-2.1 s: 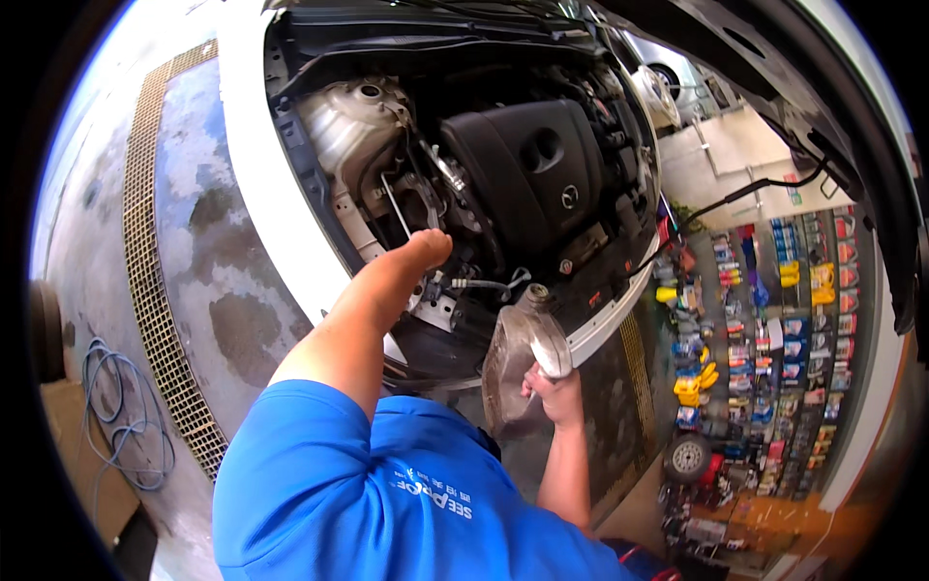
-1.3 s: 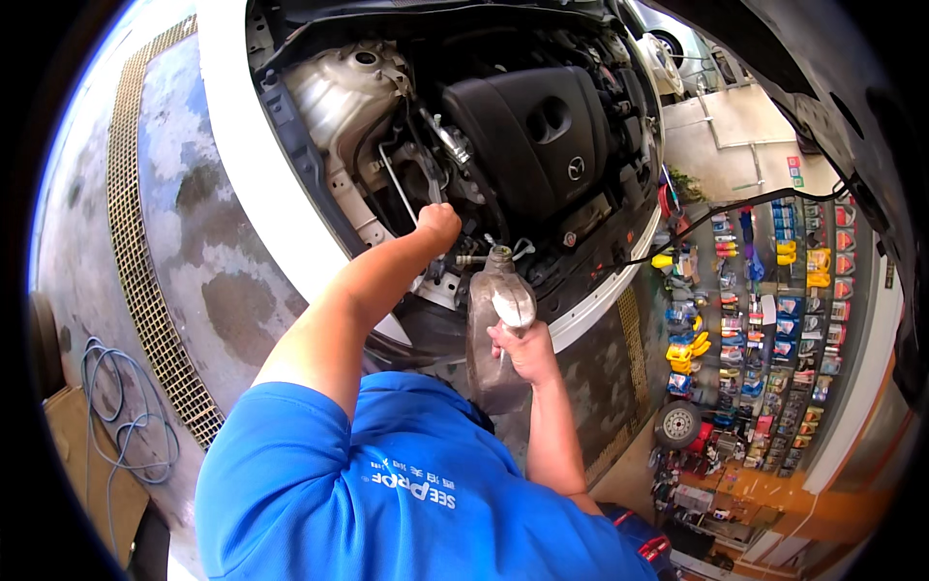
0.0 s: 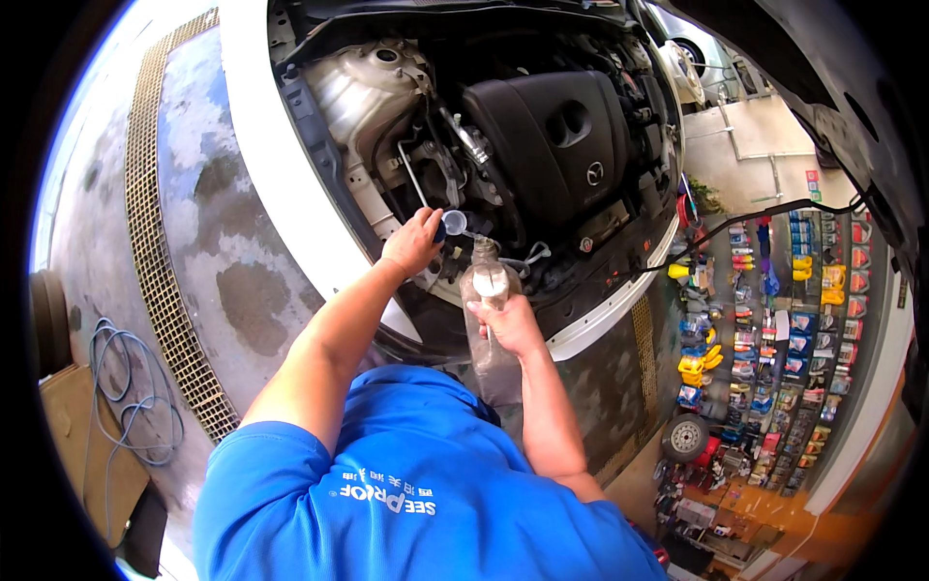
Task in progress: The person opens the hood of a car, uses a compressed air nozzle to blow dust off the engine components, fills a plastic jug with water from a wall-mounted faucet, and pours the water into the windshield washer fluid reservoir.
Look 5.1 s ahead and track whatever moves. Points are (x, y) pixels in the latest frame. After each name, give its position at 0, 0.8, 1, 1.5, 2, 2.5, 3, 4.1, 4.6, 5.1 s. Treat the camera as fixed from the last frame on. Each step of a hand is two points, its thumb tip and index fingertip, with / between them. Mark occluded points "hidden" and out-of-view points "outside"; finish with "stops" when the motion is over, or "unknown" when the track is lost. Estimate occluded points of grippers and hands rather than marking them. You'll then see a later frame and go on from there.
right hand: (472, 304)/(473, 299) (472, 298)/(475, 297) (472, 295)/(476, 300) (468, 299)/(470, 297) (467, 295)/(469, 296) (465, 293)/(468, 294) (465, 290)/(467, 289) stops

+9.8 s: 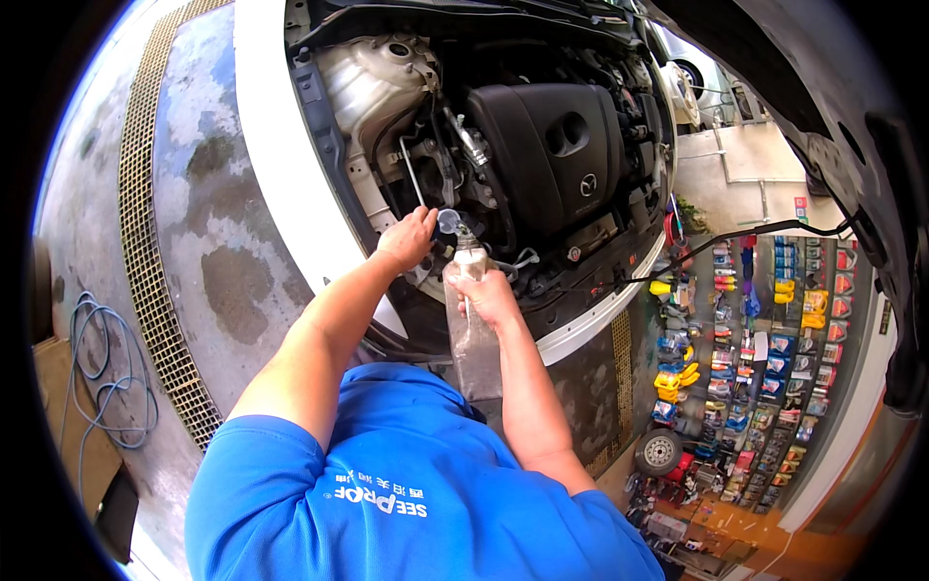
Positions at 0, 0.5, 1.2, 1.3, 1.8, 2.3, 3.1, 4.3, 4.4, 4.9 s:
clear plastic jug: (473, 315) (474, 316) (474, 316) (474, 316) (488, 329) (508, 356) (508, 428) (448, 507) (456, 510) (511, 493)
right hand: (451, 279)/(457, 278) (452, 278)/(458, 278) (452, 276)/(453, 276) (452, 278)/(457, 278) (484, 311)/(485, 305) (519, 359)/(524, 360) (531, 430)/(535, 426) (439, 506)/(440, 504) (447, 502)/(446, 501) (496, 489)/(488, 489)

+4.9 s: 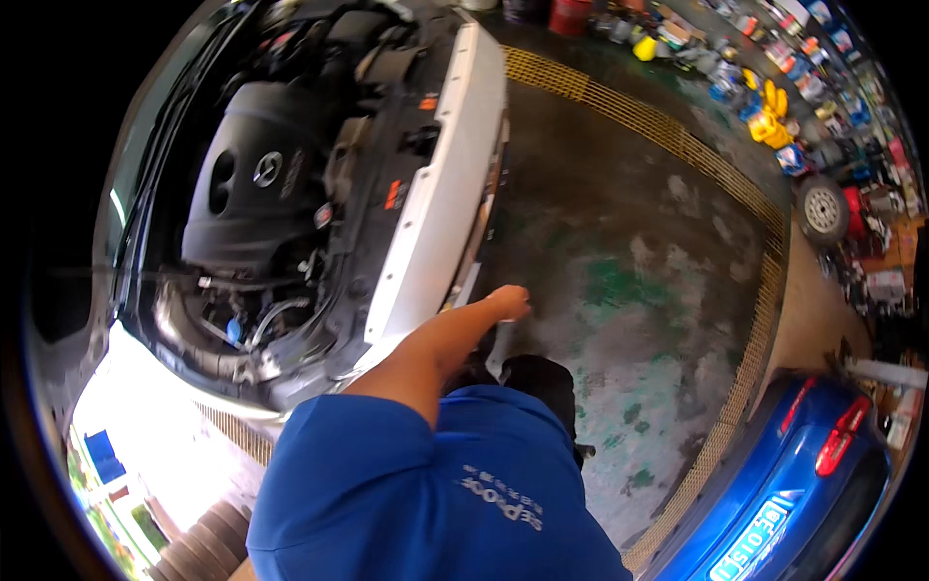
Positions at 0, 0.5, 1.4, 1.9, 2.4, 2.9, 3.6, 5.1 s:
clear plastic jug: (584, 455) (657, 336) (698, 164) (653, 84) (623, 51) stops
left hand: (524, 308)/(520, 304) (490, 279)/(478, 279) (576, 100)/(568, 103) (597, 109)/(593, 117) (627, 94)/(625, 100) (626, 74)/(625, 84) (601, 116)/(598, 127) (428, 131)/(410, 142)
right hand: (555, 461)/(555, 462) (649, 346)/(647, 350) (699, 175)/(695, 176) (658, 85)/(657, 89) (629, 52)/(630, 56) (628, 66)/(627, 69) (589, 51)/(591, 54) (417, 5)/(415, 6)

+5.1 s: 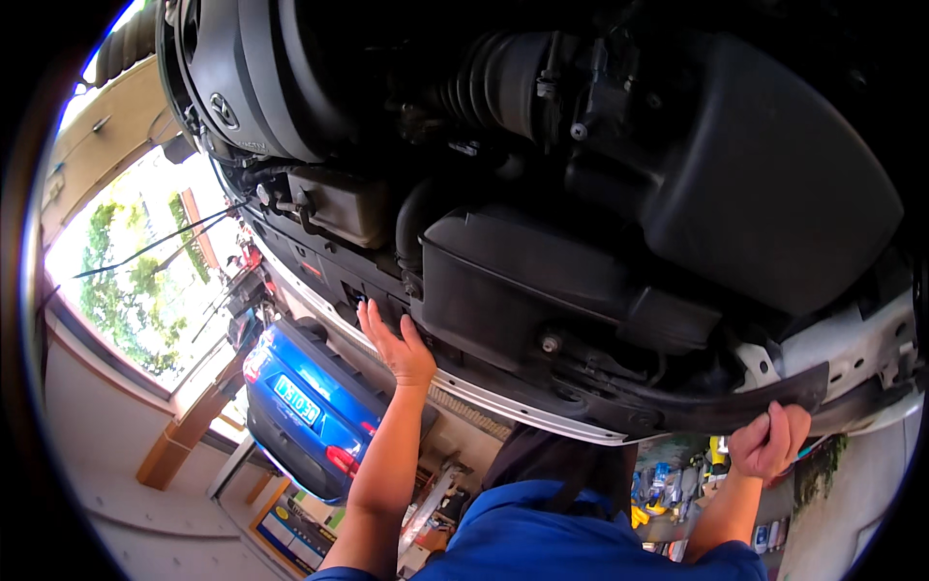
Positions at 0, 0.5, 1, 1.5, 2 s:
left hand: (401, 319)/(370, 302) (408, 318)/(376, 301) (418, 307)/(382, 293) (425, 303)/(384, 287) (439, 372)/(435, 364)
right hand: (768, 416)/(778, 405) (768, 421)/(780, 404) (776, 393)/(785, 384) (743, 423)/(747, 411) (508, 420)/(520, 409)

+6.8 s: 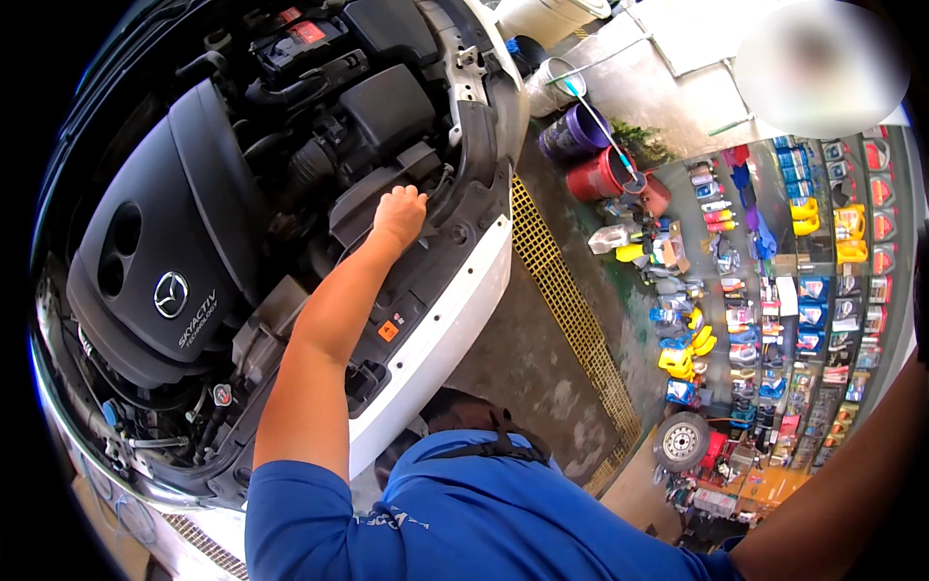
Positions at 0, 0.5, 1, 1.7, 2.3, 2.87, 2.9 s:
black hood prop rod: (360, 247) (330, 257) (330, 257) hidden hidden hidden hidden
white car hood: hidden hidden hidden (186, 474) (175, 511) stops
left hand: (422, 207)/(418, 203) (412, 231)/(415, 200) unknown

